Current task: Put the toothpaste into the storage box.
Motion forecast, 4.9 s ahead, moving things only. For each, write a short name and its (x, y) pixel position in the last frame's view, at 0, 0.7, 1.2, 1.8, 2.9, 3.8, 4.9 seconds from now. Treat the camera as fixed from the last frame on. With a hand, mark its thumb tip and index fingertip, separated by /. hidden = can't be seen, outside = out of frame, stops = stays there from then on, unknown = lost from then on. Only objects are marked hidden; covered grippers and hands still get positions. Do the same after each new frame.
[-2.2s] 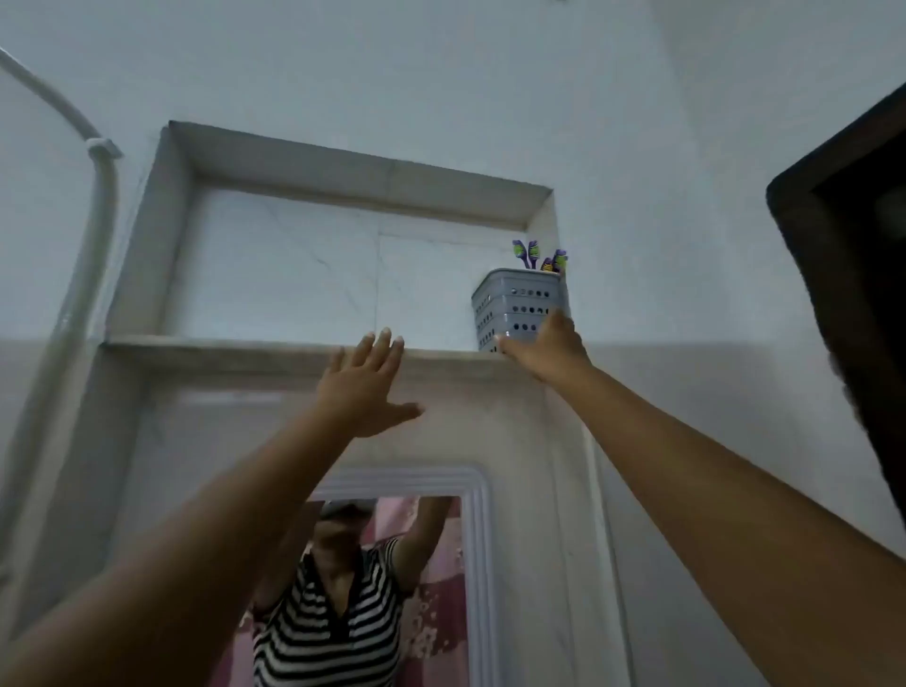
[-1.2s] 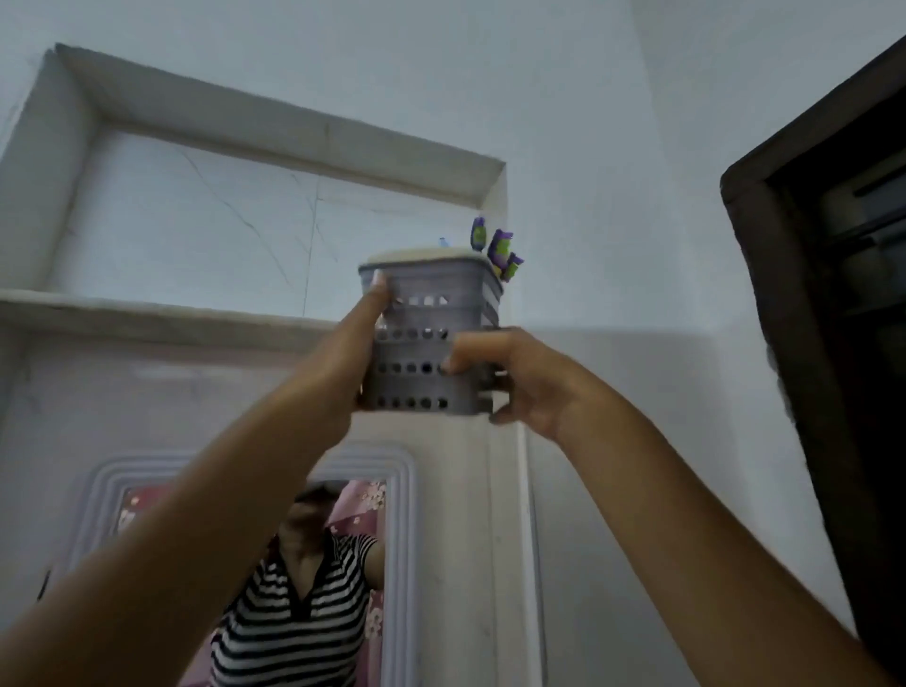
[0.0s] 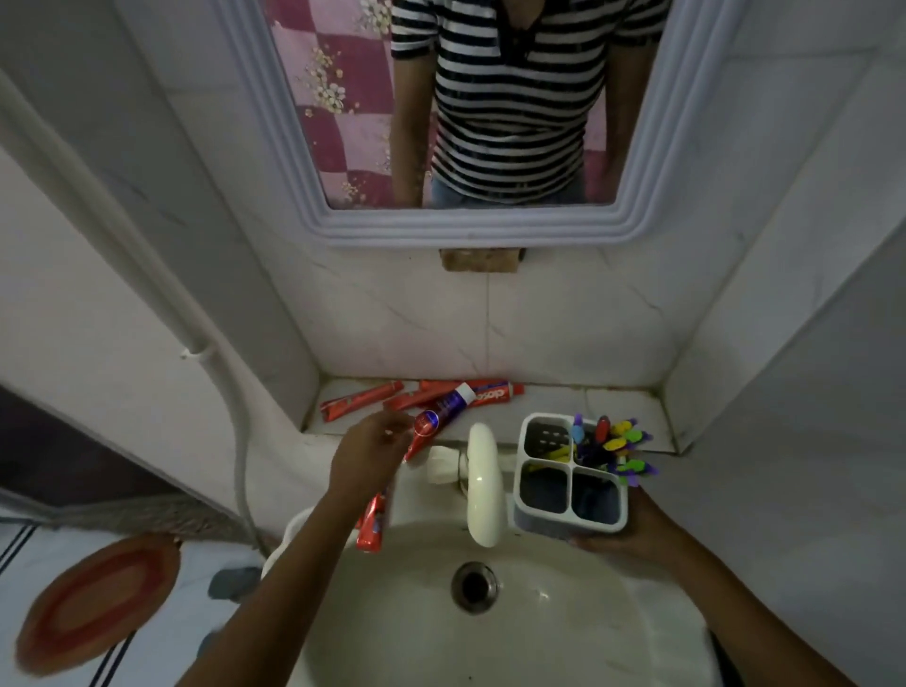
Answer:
purple and red toothpaste tube: (437, 416) (484, 352) (553, 442) hidden (542, 443) stops
large red Closeup toothpaste tube: (481, 394) (481, 394) (481, 394) (481, 394) (481, 394) (508, 376) (547, 491)
left hand: (412, 430)/(415, 423) (477, 375)/(481, 337) (554, 423)/(573, 422) (569, 432)/(570, 418) (406, 416)/(402, 399) (511, 394)/(511, 364) (556, 461)/(562, 440)
right hand: (576, 545)/(579, 487) (576, 546)/(579, 482) (572, 547)/(576, 477) (574, 546)/(578, 475) (570, 553)/(577, 482) (572, 546)/(575, 476) (574, 549)/(582, 462)

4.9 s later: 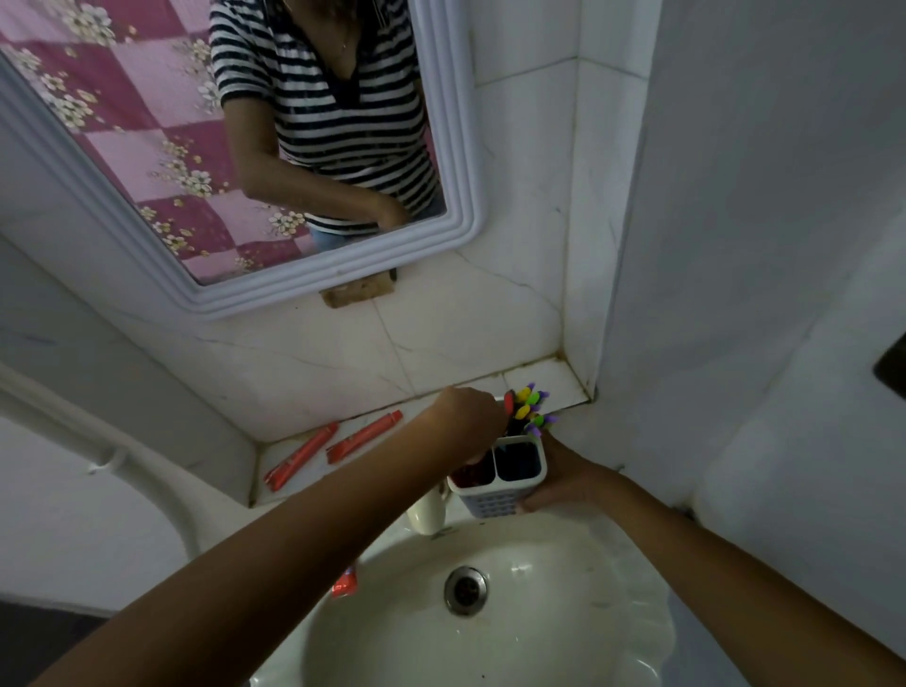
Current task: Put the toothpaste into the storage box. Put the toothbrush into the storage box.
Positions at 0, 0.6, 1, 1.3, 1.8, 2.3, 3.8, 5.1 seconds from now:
slim red toothpaste tube: (345, 581) (345, 581) (343, 531) (344, 423) (473, 456) (486, 472) hidden hidden
slim red toothpaste tube: (293, 520) (293, 520) (293, 520) (293, 520) (293, 520) (319, 529) hidden hidden
slim red toothpaste tube: (364, 436) (364, 436) (364, 436) (364, 436) (364, 436) (364, 436) (364, 436) (446, 420)
left hand: (475, 440)/(478, 421) (321, 491)/(314, 496) (354, 539)/(323, 535) (344, 436)/(326, 448) (472, 447)/(469, 426) (335, 507)/(311, 512) (375, 382)/(376, 371) (429, 395)/(425, 395)

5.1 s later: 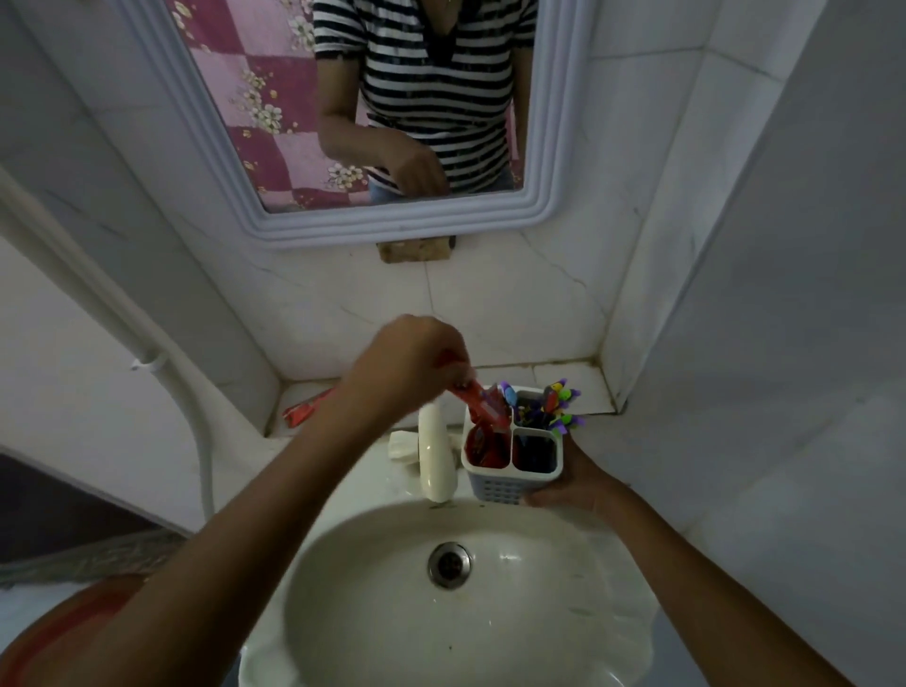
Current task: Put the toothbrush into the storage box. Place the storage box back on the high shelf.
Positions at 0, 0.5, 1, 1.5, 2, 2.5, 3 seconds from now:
gray perforated storage box with toothbrushes: (512, 445) (516, 443) (519, 444) (513, 447) (524, 444) outside hidden
slim red toothpaste tube: (477, 397) (498, 425) (498, 425) (498, 425) (498, 425) (498, 425) hidden
slim red toothpaste tube: (306, 409) (326, 408) (334, 407) (496, 408) (552, 453) (552, 453) hidden
left hand: (468, 367)/(463, 367) (411, 353)/(401, 353) (344, 403)/(327, 418) (490, 390)/(502, 379) (500, 374)/(492, 367) outside unknown
right hand: (521, 503)/(528, 431) (523, 504)/(529, 437) (522, 507)/(529, 443) (524, 508)/(529, 437) (525, 502)/(543, 432) outside unknown

